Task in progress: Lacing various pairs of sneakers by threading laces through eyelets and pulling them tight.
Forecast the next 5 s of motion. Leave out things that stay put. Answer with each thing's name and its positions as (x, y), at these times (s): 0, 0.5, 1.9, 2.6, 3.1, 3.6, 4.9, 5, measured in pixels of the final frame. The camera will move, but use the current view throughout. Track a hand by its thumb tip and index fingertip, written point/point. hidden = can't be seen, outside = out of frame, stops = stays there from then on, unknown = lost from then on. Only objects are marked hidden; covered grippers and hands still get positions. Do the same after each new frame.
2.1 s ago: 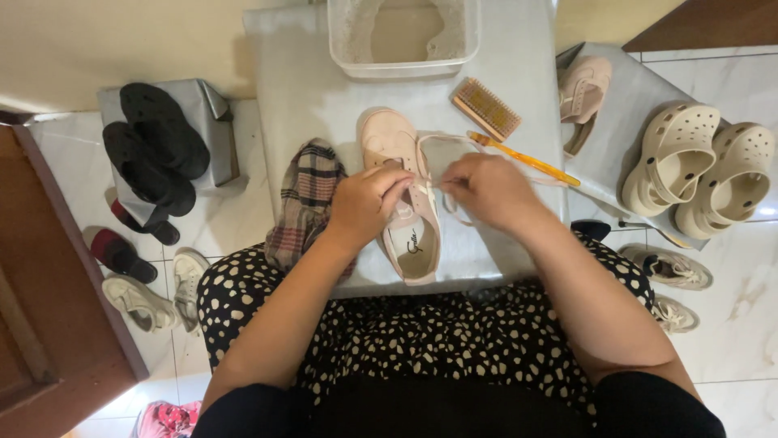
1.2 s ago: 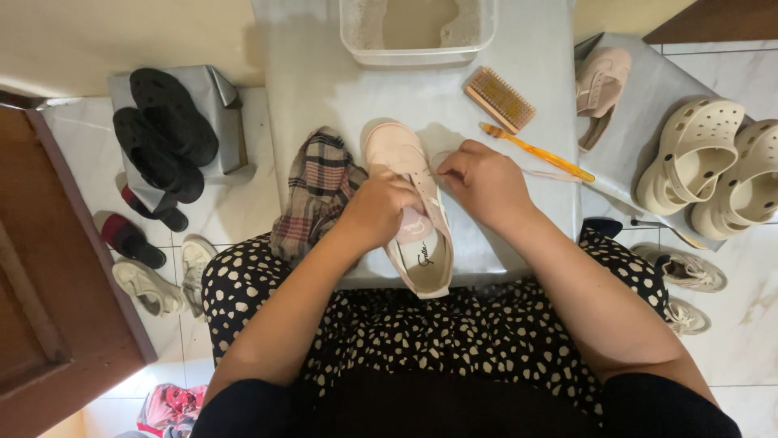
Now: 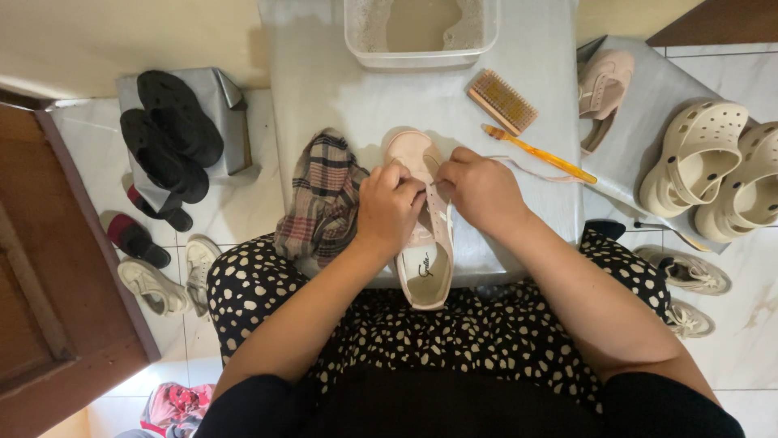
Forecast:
pink shoelace: (489, 158) (485, 159) (411, 175) (454, 150) (456, 150) (462, 166) (457, 148) (457, 148)
left hand: (424, 193)/(422, 189) (426, 191)/(423, 191) (359, 170)/(354, 170) (411, 200)/(411, 197) (416, 198)/(417, 195) (416, 209)/(412, 191) (393, 201)/(385, 190) (392, 201)/(385, 191)
right hand: (445, 185)/(447, 184) (441, 192)/(442, 188) (432, 196)/(425, 165) (419, 211)/(411, 195) (427, 203)/(426, 203) (480, 153)/(470, 154) (434, 204)/(435, 198) (434, 205)/(435, 200)

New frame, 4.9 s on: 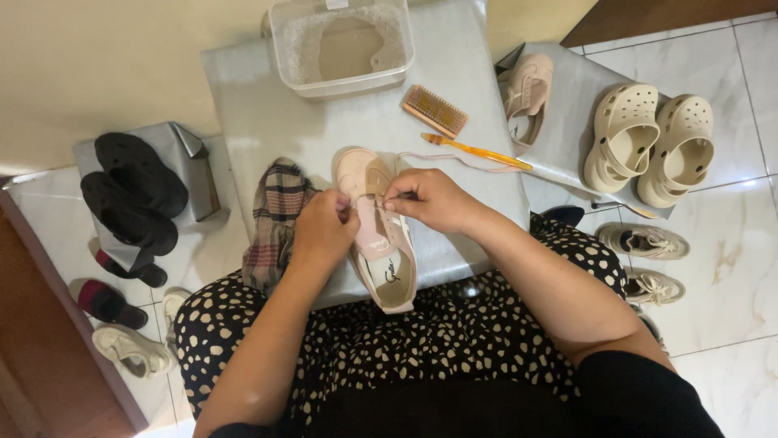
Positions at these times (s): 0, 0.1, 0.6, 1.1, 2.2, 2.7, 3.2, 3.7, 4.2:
pink shoelace: (400, 158) (400, 158) (400, 159) (400, 177) (399, 159) stops
left hand: (354, 217)/(346, 208) (353, 217)/(346, 209) (353, 216)/(348, 209) (358, 215)/(345, 211) (376, 231)/(354, 207) (376, 232)/(355, 208) (355, 217)/(355, 206) (352, 211)/(353, 206) (351, 212)/(353, 205)
right hand: (388, 212)/(389, 207) (388, 213)/(389, 208) (388, 213)/(391, 209) (403, 182)/(403, 177) (368, 209)/(373, 208) (370, 208)/(375, 207) (371, 211)/(374, 209) (368, 212)/(369, 209) (364, 210)/(368, 208)

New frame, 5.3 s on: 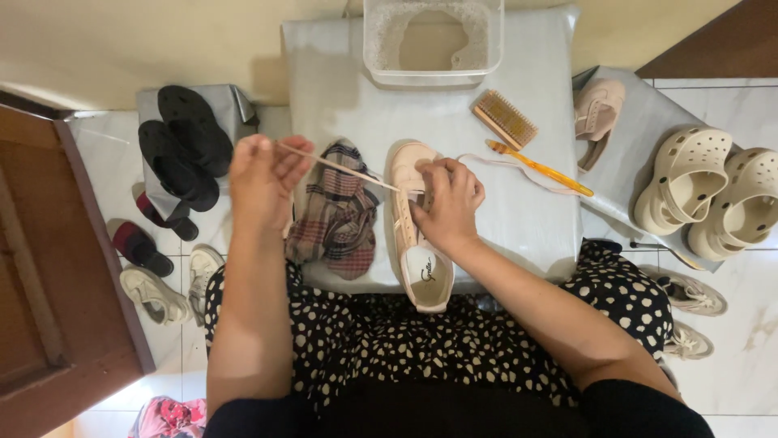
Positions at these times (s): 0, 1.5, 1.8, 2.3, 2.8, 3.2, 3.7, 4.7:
pink shoelace: (396, 189) (320, 212) (318, 203) (391, 191) (417, 188) (422, 192) (415, 186) (424, 187)
left hand: (255, 139)/(260, 139) outside outside (17, 193)/(20, 189) (39, 180)/(35, 173) (302, 132)/(290, 114) (422, 180)/(421, 173) (432, 180)/(431, 173)
right hand: (408, 204)/(421, 169) (428, 203)/(424, 172) (423, 198)/(437, 162) (678, 170)/(671, 165) outside (629, 147)/(643, 120) (435, 189)/(443, 172) (431, 187)/(435, 184)

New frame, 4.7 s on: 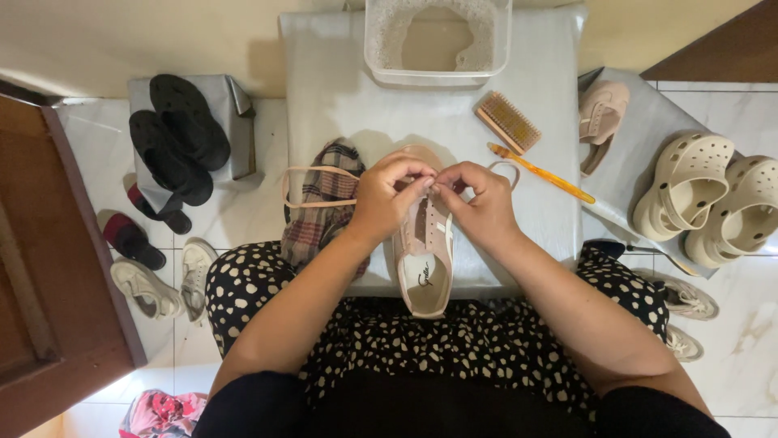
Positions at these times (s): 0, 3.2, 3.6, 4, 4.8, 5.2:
pink shoelace: (425, 189) hidden (476, 187) (432, 187) (421, 188) (420, 188)
left hand: (434, 181)/(433, 174) (401, 212)/(390, 187) (420, 218)/(398, 195) (401, 214)/(402, 198) stops

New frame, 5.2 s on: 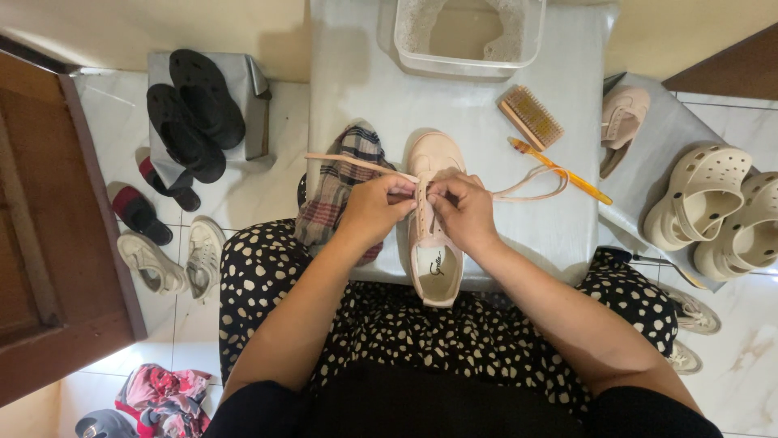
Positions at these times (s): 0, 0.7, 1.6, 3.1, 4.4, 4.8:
pink shoelace: (432, 180) (431, 181) (390, 172) (366, 163) (327, 190) (340, 199)
left hand: (412, 207)/(412, 190) (413, 206)/(414, 194) (284, 150)/(285, 153) (394, 168)/(396, 176) outside (418, 187)/(431, 176)
right hand: (426, 201)/(428, 197) (424, 199)/(426, 193) (446, 217)/(467, 168) (448, 218)/(448, 180) (443, 213)/(455, 183) (453, 208)/(454, 193)

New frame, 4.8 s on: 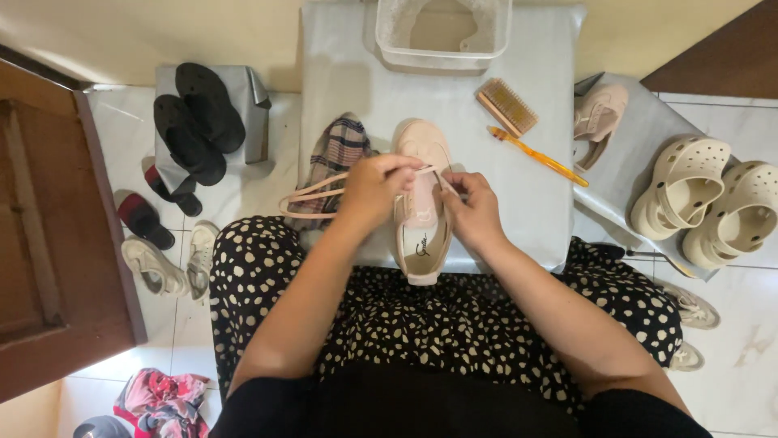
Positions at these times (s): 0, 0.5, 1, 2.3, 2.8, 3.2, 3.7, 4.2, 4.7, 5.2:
pink shoelace: (334, 186) (350, 186) (352, 185) (450, 176) (488, 181) (494, 183) (464, 181) (443, 165) (439, 169) (435, 168)
left hand: (407, 172)/(419, 162) (443, 192)/(443, 185) (441, 187)/(435, 181) (416, 190)/(406, 151) (415, 192)/(399, 153) (424, 189)/(407, 160) (412, 215)/(404, 181) (411, 206)/(407, 186) (399, 205)/(404, 189) (401, 207)/(403, 190)
right hand: (443, 195)/(443, 182) (457, 193)/(454, 180) (441, 196)/(443, 182) (663, 180)/(646, 164) (775, 219)/(763, 189) outside (680, 117)/(690, 121) (424, 186)/(428, 179) (436, 189)/(433, 182) (420, 185)/(422, 180)

